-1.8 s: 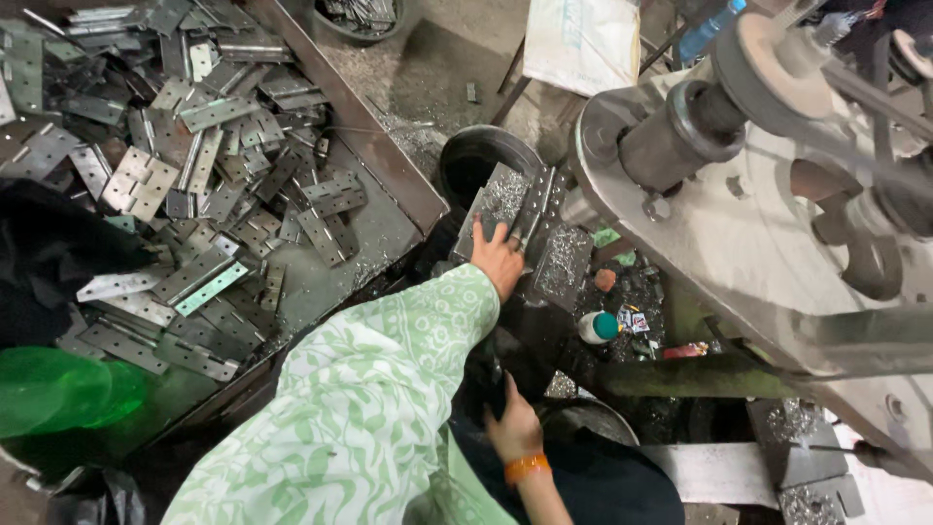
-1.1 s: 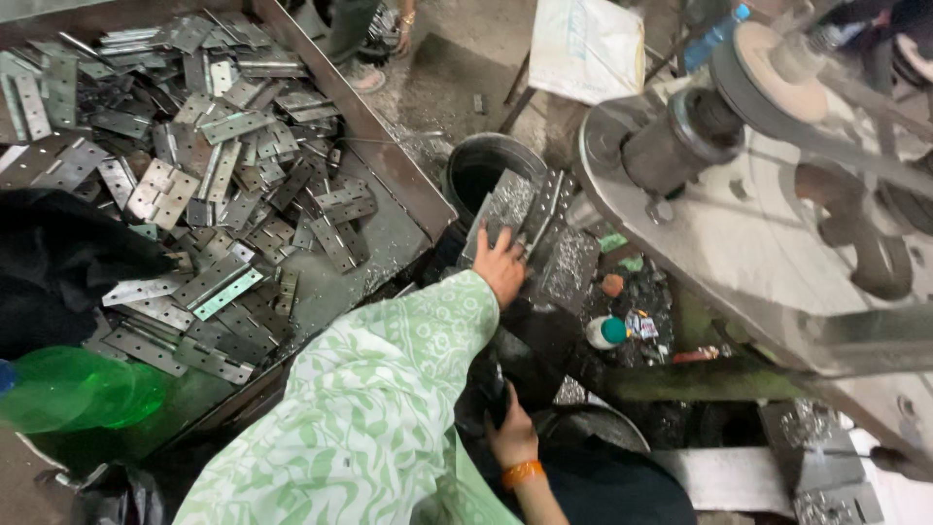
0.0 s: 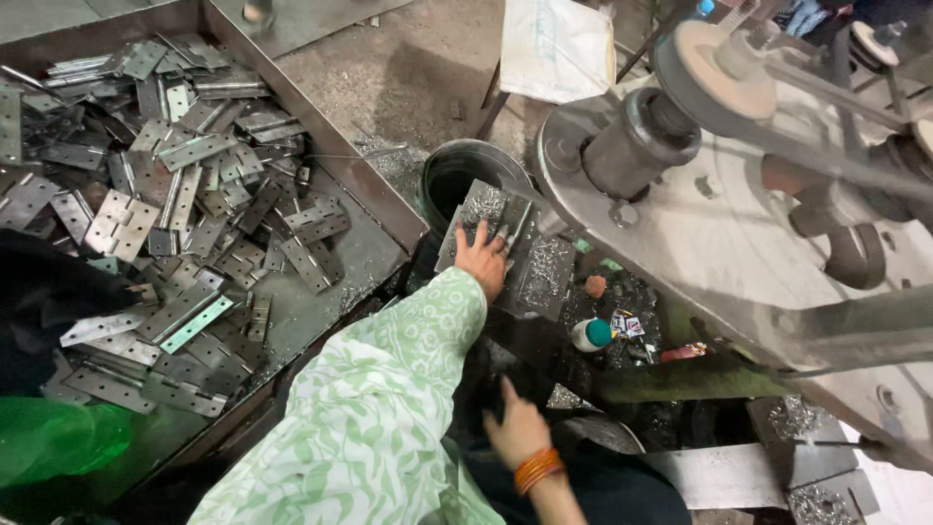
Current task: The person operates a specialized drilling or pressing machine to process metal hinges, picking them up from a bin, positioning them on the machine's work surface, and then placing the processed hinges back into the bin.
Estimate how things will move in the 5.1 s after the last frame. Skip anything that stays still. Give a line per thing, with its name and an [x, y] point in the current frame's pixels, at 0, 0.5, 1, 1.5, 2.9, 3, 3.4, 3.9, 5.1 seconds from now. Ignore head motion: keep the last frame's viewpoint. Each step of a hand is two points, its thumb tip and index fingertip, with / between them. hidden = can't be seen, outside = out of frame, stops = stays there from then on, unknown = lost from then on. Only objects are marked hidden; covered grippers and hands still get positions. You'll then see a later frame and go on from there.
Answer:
steel butt hinge: [516, 227] [515, 232] [507, 292] [535, 295] [504, 261] [500, 260] [502, 255] [505, 254] [511, 240]
black machine lever handle: [494, 398] [498, 394] [509, 386] [519, 399] [493, 405] [497, 394] [485, 408] [492, 402] [497, 389]
left hand: [505, 263]/[508, 241] [499, 270]/[503, 246] [488, 320]/[493, 300] [499, 296]/[500, 280] [490, 288]/[492, 272] [490, 288]/[490, 273] [491, 289]/[492, 273] [493, 288]/[494, 270] [501, 271]/[502, 256]
right hand: [483, 417]/[504, 376] [488, 411]/[509, 374] [498, 401]/[520, 366] [544, 333]/[557, 311] [482, 420]/[508, 381] [487, 411]/[513, 373] [476, 419]/[500, 385] [483, 410]/[506, 375] [485, 408]/[507, 371]

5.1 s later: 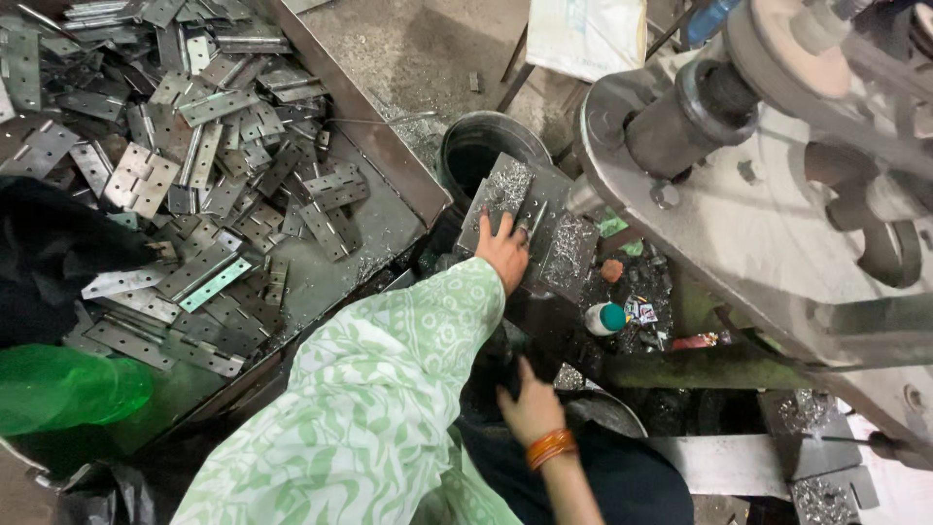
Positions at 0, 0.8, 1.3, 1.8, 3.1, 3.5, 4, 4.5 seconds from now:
steel butt hinge: [532, 226] [535, 216] [536, 204] [488, 200] hidden hidden hidden hidden
greenish steel butt hinge: [206, 277] [206, 277] [206, 277] [206, 277] [473, 228] [531, 269] [527, 259] [532, 235]
black machine lever handle: [509, 375] [491, 394] [502, 385] [513, 365] [510, 365] [509, 371] stops
left hand: [521, 257]/[522, 241] [518, 251]/[520, 234] [526, 246]/[525, 225] [484, 228]/[484, 194] [459, 243]/[472, 205] [508, 285]/[503, 266] [511, 292]/[515, 270] [516, 282]/[519, 262]
right hand: [497, 393]/[520, 357] [482, 406]/[506, 373] [490, 396]/[514, 362] [501, 379]/[524, 348] [499, 383]/[520, 350] [497, 386]/[520, 351] [496, 384]/[518, 350] [502, 393]/[524, 358]

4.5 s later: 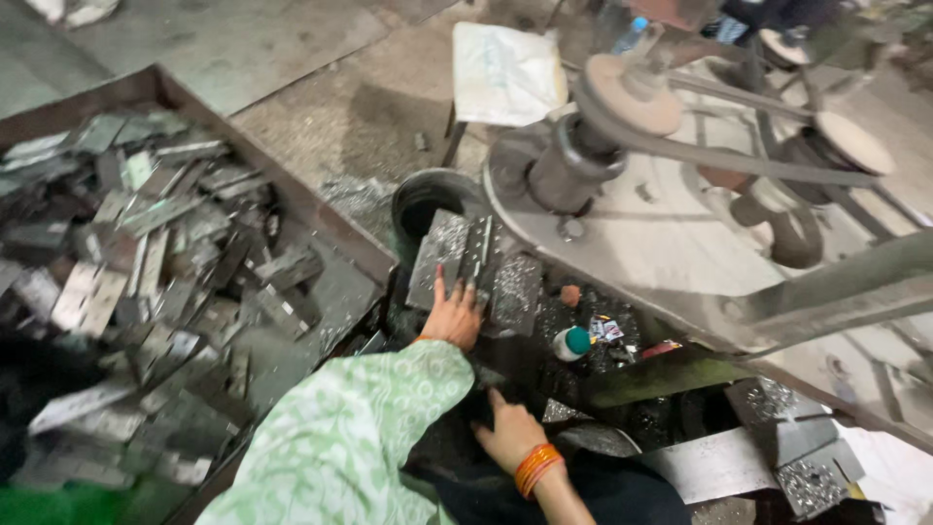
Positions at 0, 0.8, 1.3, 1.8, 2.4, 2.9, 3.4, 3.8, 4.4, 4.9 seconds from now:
greenish steel butt hinge: [477, 270] [485, 256] [483, 260] [485, 256] [478, 255] [479, 254] [481, 258] [476, 250] [486, 250] [481, 258]
black machine lever handle: [483, 408] [479, 422] [482, 419] [480, 416] [478, 412] [481, 419] [481, 426] [475, 431] [470, 433] [482, 415]
right hand: [476, 427]/[494, 388] [475, 445]/[496, 401] [475, 442]/[496, 399] [700, 406]/[701, 360] [473, 437]/[494, 384] [476, 439]/[501, 397] [471, 441]/[495, 401] [467, 442]/[488, 403] [465, 453]/[487, 412] [474, 439]/[493, 399]

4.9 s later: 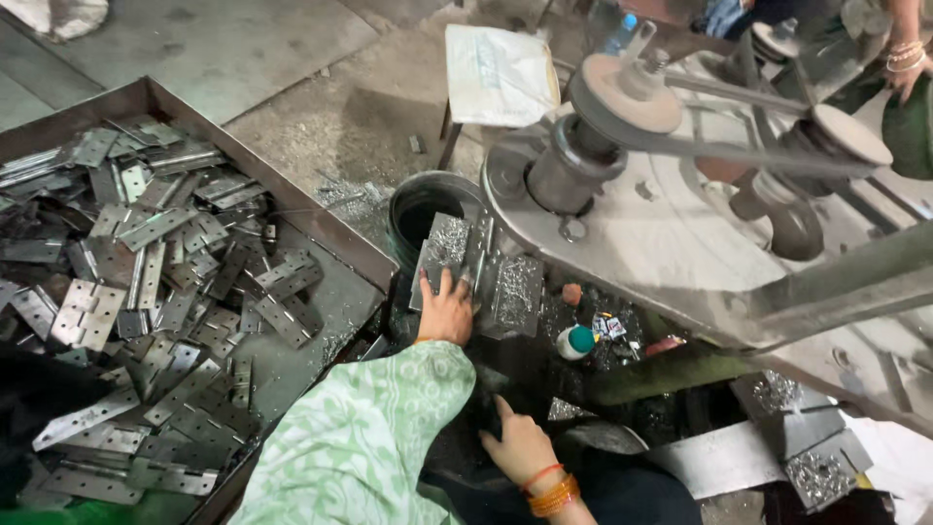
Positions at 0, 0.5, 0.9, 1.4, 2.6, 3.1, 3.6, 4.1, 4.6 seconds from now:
greenish steel butt hinge: [483, 260] [481, 258] [486, 260] [480, 255] [485, 251] [479, 304] [481, 313] [526, 292] [478, 295]
black machine lever handle: [490, 417] [478, 436] [489, 427] [488, 416] [480, 435] [501, 414] stops
left hand: [468, 312]/[467, 296] [467, 304]/[469, 285] [475, 292]/[473, 276] [471, 296]/[470, 277] [477, 286]/[477, 265] [466, 344]/[469, 325] [470, 335]/[475, 316] [470, 295]/[469, 273] [476, 317]/[473, 294]
right hand: [483, 442]/[501, 400] [473, 455]/[491, 415] [484, 452]/[500, 407] [482, 437]/[498, 396] [477, 457]/[496, 409] [495, 430]/[511, 388] [492, 422]/[510, 387] [537, 317]/[546, 308] [493, 350]/[496, 314]

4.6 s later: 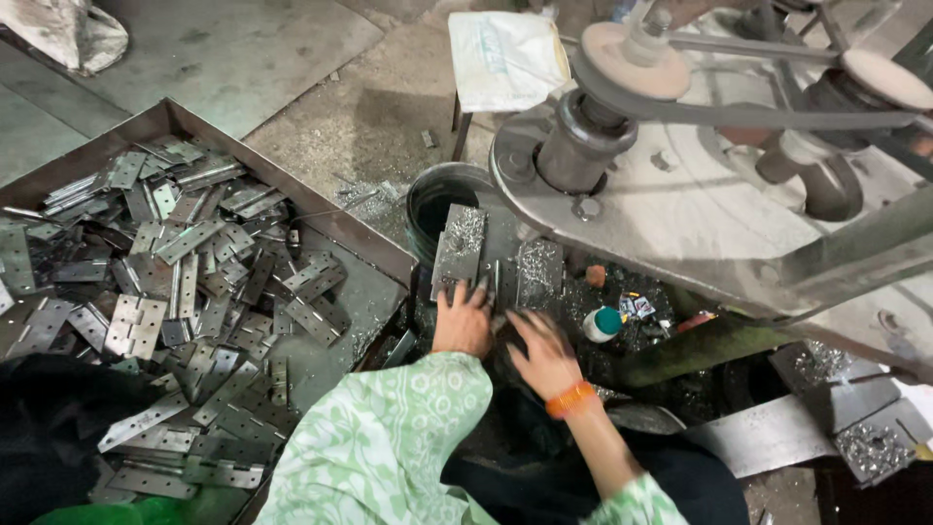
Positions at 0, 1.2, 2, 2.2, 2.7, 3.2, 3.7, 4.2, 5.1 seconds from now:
greenish steel butt hinge: [494, 296] [489, 270] [492, 263] [494, 259] [494, 246] [497, 244] [496, 244] [474, 245] hidden
black machine lever handle: [513, 408] [503, 422] [503, 430] [510, 414] [505, 414] [503, 426] [510, 413] [514, 401] [515, 392]
left hand: [493, 318]/[489, 295] [489, 297]/[484, 281] [487, 297]/[485, 281] [487, 294]/[485, 280] [483, 286]/[482, 269] [487, 294]/[485, 280] [492, 281]/[490, 262] [470, 274]/[463, 249] [268, 375]/[255, 355]
right hand: [511, 350]/[512, 313] [500, 441]/[516, 393] [498, 449]/[514, 408] [505, 435]/[521, 391] [500, 429]/[516, 390] [498, 440]/[513, 401] [506, 432]/[520, 389] [506, 414]/[522, 375] [511, 402]/[521, 368]

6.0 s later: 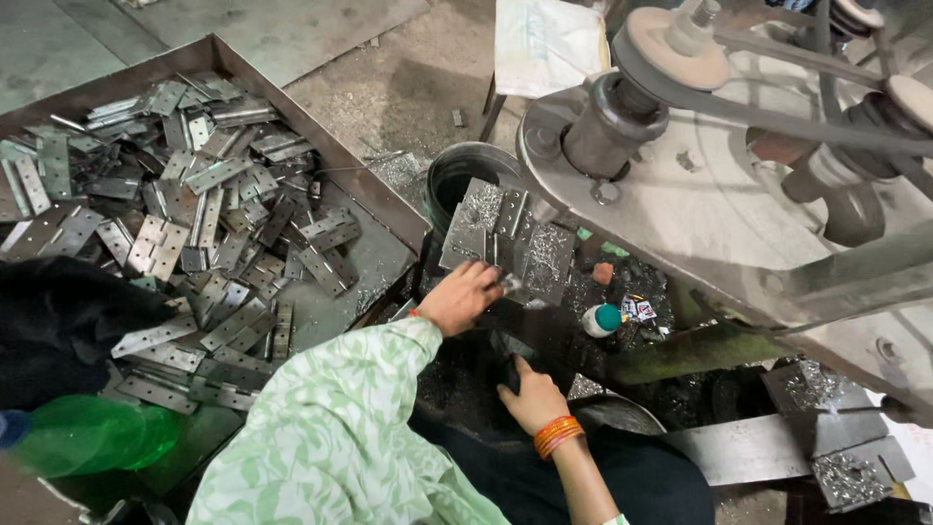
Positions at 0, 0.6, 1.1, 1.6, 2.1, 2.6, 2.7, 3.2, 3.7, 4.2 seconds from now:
steel butt hinge: [506, 283] [506, 222] [511, 217] [512, 216] [510, 227] [513, 217] [512, 218] [497, 268] [496, 289] [522, 280]
black machine lever handle: [509, 373] [504, 384] [510, 378] [505, 387] [498, 393] [495, 397] [495, 394] [504, 372] [509, 371] [509, 378]
left hand: [477, 308]/[502, 286] [492, 281]/[489, 271] [494, 274]/[497, 259] [497, 268]/[497, 254] [495, 262]/[497, 248] [500, 252]/[500, 235] [501, 253]/[500, 238] [477, 308]/[480, 295] [479, 306]/[489, 285] [472, 272]/[478, 237]
right hand: [500, 389]/[518, 356] [495, 403]/[516, 365] [502, 395]/[520, 360] [495, 403]/[514, 366] [489, 407]/[509, 371] [486, 410]/[505, 376] [489, 409]/[508, 375] [495, 388]/[514, 354] [502, 374]/[520, 346] [545, 306]/[551, 286]

